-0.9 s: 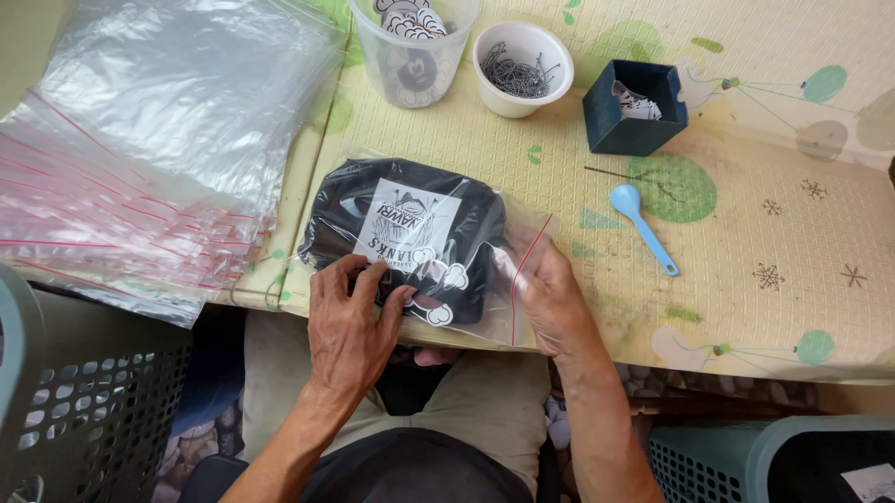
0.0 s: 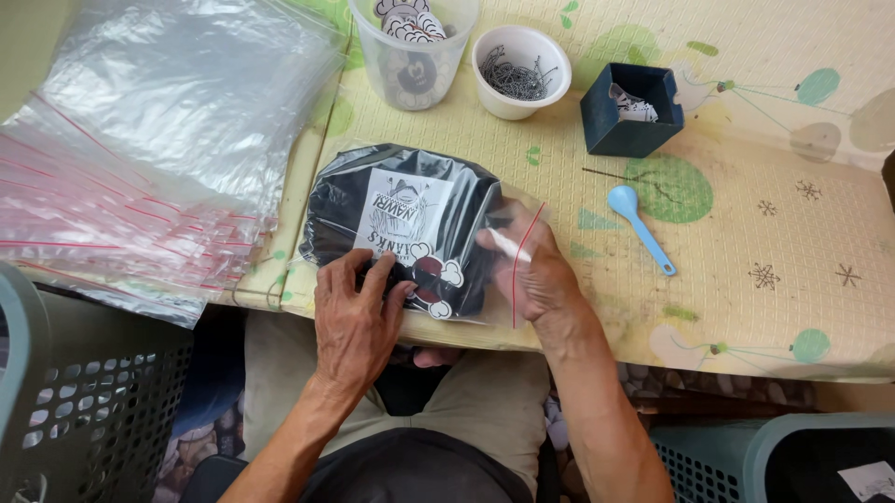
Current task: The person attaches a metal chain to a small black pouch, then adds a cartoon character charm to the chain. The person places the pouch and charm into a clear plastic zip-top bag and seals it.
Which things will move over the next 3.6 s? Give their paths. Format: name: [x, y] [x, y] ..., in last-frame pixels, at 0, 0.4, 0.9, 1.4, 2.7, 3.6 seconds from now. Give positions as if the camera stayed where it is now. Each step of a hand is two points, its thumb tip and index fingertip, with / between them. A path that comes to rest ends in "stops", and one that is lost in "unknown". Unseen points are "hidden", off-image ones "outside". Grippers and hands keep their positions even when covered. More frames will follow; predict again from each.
clear zip-top bag with red seal: [424, 238] [420, 242] [421, 242] [417, 239] [424, 237] [424, 199]
black pouch with label and cartoon charm: [401, 228] [403, 232] [402, 227] [402, 223] [405, 224] [409, 190]
left hand: [413, 280]/[391, 257] [415, 283]/[389, 259] [512, 303]/[513, 268] [506, 315]/[516, 275] [502, 295]/[512, 246] [526, 285]/[520, 283]
right hand: [470, 234]/[478, 198] [493, 235]/[489, 210] [527, 253]/[559, 221] [526, 221]/[536, 196] [540, 193]/[545, 179] [541, 161]/[546, 152]

